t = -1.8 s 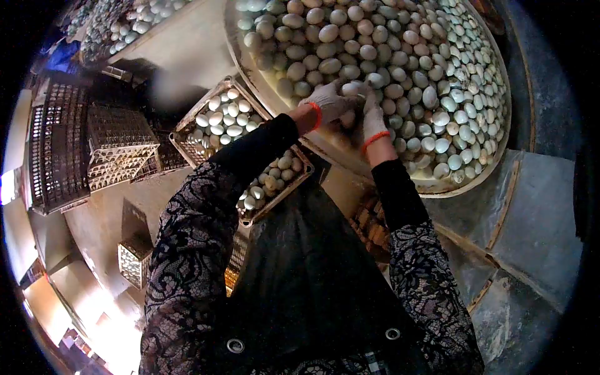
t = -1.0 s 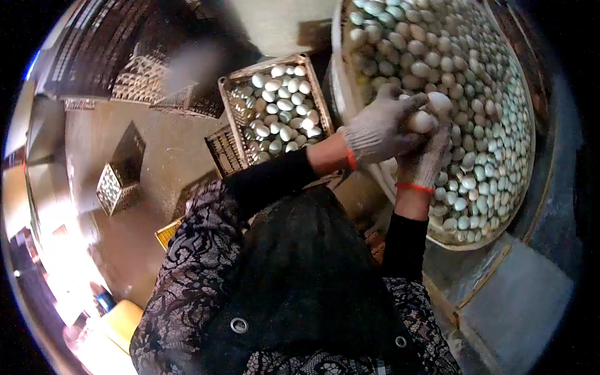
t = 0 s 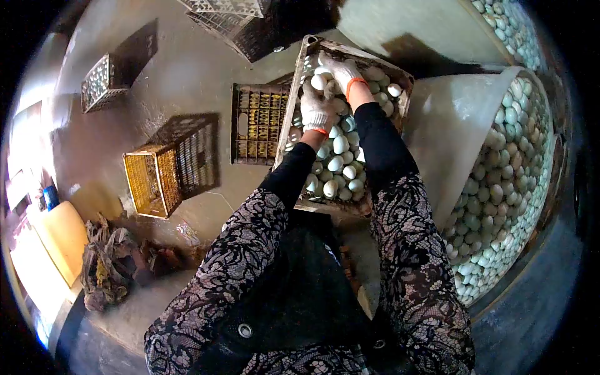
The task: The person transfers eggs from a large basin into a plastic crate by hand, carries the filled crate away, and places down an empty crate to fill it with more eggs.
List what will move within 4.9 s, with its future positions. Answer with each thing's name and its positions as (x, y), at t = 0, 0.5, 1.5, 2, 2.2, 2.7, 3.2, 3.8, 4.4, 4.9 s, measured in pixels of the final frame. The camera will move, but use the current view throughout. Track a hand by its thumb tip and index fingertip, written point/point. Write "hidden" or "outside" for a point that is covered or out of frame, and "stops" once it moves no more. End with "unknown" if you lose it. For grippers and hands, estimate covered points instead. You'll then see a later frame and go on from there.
white duck egg: hidden (336, 72) (324, 64) hidden hidden hidden hidden hidden hidden hidden
cracked duck egg: hidden hidden hidden (251, 122) (182, 170) hidden hidden hidden hidden hidden
handful of pale duck eggs: hidden hidden hidden hidden hidden hidden (430, 238) (440, 226) (445, 230) (488, 219)
left hand: (333, 84)/(315, 81) (326, 94)/(305, 84) (329, 116)/(315, 84) (250, 121)/(249, 114) (174, 166)/(177, 163) (302, 126)/(307, 107) (412, 236)/(439, 217) (442, 238)/(445, 221) (463, 247)/(460, 227) (496, 240)/(498, 199)
right hand: (319, 55)/(335, 60) (332, 75)/(342, 63) (322, 75)/(326, 55) (311, 139)/(312, 112) (317, 152)/(316, 131) (405, 237)/(416, 225) (443, 276)/(451, 261) (450, 234)/(436, 223) (454, 232)/(446, 215) (503, 239)/(492, 210)

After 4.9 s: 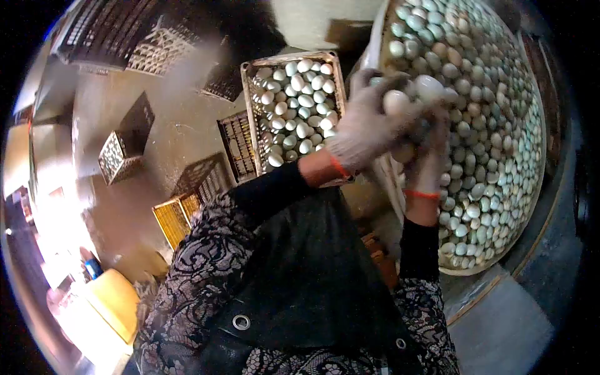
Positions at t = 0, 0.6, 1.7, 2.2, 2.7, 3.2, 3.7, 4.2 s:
handful of pale duck eggs: (411, 105) (274, 73) (285, 86) hidden hidden hidden hidden hidden
left hand: (418, 112)/(397, 80) (272, 71)/(265, 68) (277, 109)/(274, 93) (291, 115)/(288, 99) (409, 171)/(431, 153) (420, 179)/(422, 151) (438, 178)/(441, 156) (444, 173)/(446, 150)
right hand: (441, 112)/(424, 100) (282, 64)/(285, 65) (290, 110)/(291, 92) (319, 135)/(322, 114) (427, 204)/(432, 187) (441, 171)/(431, 157) (450, 168)/(432, 154) (452, 167)/(435, 150)

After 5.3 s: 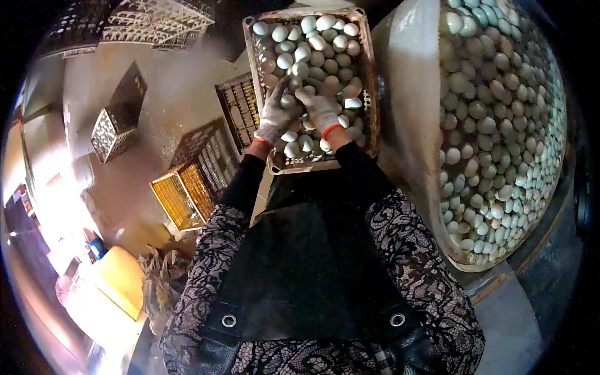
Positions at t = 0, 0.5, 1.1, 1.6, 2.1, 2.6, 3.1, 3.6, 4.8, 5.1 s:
handful of pale duck eggs: (296, 99) (307, 114) hidden hidden hidden hidden hidden hidden hidden hidden
handful of pale duck eggs: hidden hidden hidden hidden (457, 170) (470, 182) (476, 170) (511, 184) (359, 114) (356, 113)
left hand: (303, 105)/(289, 80) (300, 116)/(296, 94) (303, 122)/(295, 96) (405, 132)/(426, 118) (427, 163)/(455, 143) (466, 185)/(470, 163) (480, 180)/(477, 149) (502, 195)/(521, 155) (353, 103)/(357, 94) (346, 120)/(348, 101)
right hand: (295, 94)/(300, 89) (310, 107)/(310, 85) (322, 123)/(322, 99) (443, 209)/(456, 191) (458, 181)/(460, 168) (485, 177)/(469, 164) (484, 168)/(470, 156) (517, 178)/(511, 152) (355, 137)/(365, 123) (344, 150)/(346, 135)

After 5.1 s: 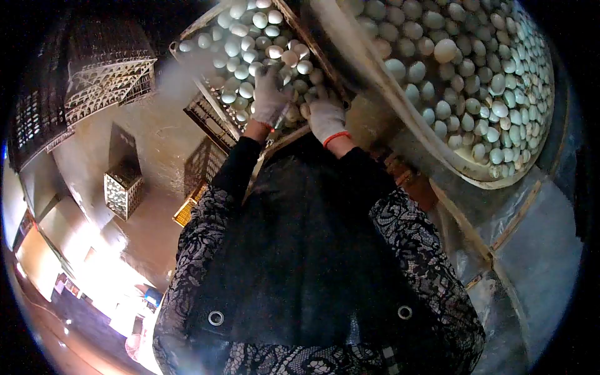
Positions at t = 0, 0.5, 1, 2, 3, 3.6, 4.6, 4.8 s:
handful of pale duck eggs: hidden hidden hidden (433, 74) (276, 39) (279, 40) hidden hidden
grayish duck egg: hidden hidden hidden hidden hidden hidden (266, 32) (240, 20)
left hand: (291, 82)/(284, 64) (338, 106)/(335, 88) (341, 106)/(343, 91) (439, 86)/(426, 59) (278, 38)/(283, 25) (278, 36)/(278, 24) (223, 25)/(223, 19) (227, 30)/(223, 18)
right hand: (309, 111)/(306, 97) (362, 132)/(360, 119) (440, 119)/(453, 100) (446, 61)/(425, 54) (274, 30)/(285, 36) (279, 45)/(285, 33) (267, 22)/(260, 23) (237, 33)/(228, 19)

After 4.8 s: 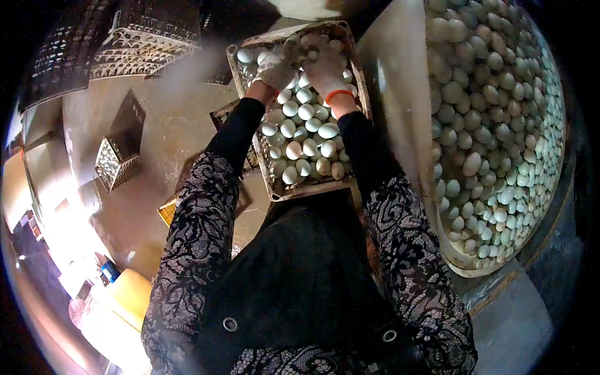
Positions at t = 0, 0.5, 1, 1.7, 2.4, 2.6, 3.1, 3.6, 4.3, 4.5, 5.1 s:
pale blue duck egg: hidden hidden hidden (465, 161) (473, 162) (500, 195) (325, 110) (354, 125) hidden hidden hidden
pale duck egg: hidden hidden hidden hidden hidden (481, 170) (266, 99) (268, 85) hidden hidden hidden
left hand: (297, 61)/(297, 45) (298, 66)/(298, 46) (294, 70)/(292, 53) (444, 153)/(454, 139) (450, 168)/(457, 153) (470, 186)/(484, 156) (279, 104)/(273, 92) (277, 110)/(270, 99) (337, 175)/(340, 148) (333, 170)/(338, 149) (318, 101)/(321, 86)
right hand: (304, 68)/(301, 49) (315, 62)/(311, 37) (333, 98)/(335, 78) (460, 158)/(475, 141) (475, 161)/(478, 147) (492, 196)/(504, 184) (319, 118)/(329, 101) (345, 118)/(343, 108) (347, 148)/(343, 127) (346, 148)/(339, 127) (331, 82)/(328, 69)

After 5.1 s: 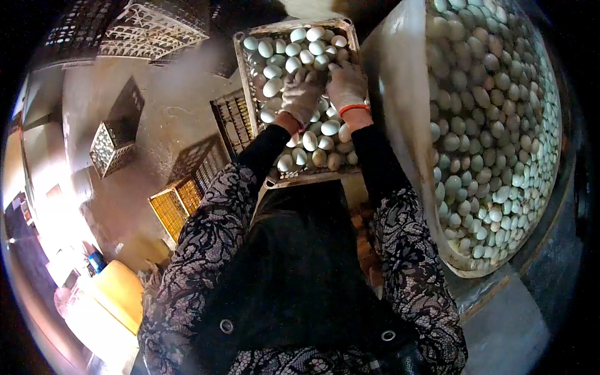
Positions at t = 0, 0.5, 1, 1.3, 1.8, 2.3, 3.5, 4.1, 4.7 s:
pale duck egg: hidden hidden hidden hidden hidden hidden (337, 131) (338, 107) hidden
pale green duck egg: hidden hidden hidden hidden hidden hidden hidden (312, 107) (287, 155)
left hand: (319, 91)/(323, 77) (299, 88)/(300, 71) (292, 76)/(284, 54) (287, 64)/(280, 42) (293, 60)/(283, 38) (445, 136)/(454, 126) (440, 132)/(451, 120) (316, 114)/(316, 93) (286, 161)/(282, 152)
right hand: (334, 74)/(331, 62) (299, 44)/(307, 38) (299, 56)/(296, 42) (320, 79)/(321, 63) (429, 169)/(441, 144) (438, 134)/(445, 114) (333, 133)/(340, 124) (332, 120)/(323, 104) (290, 177)/(290, 166)

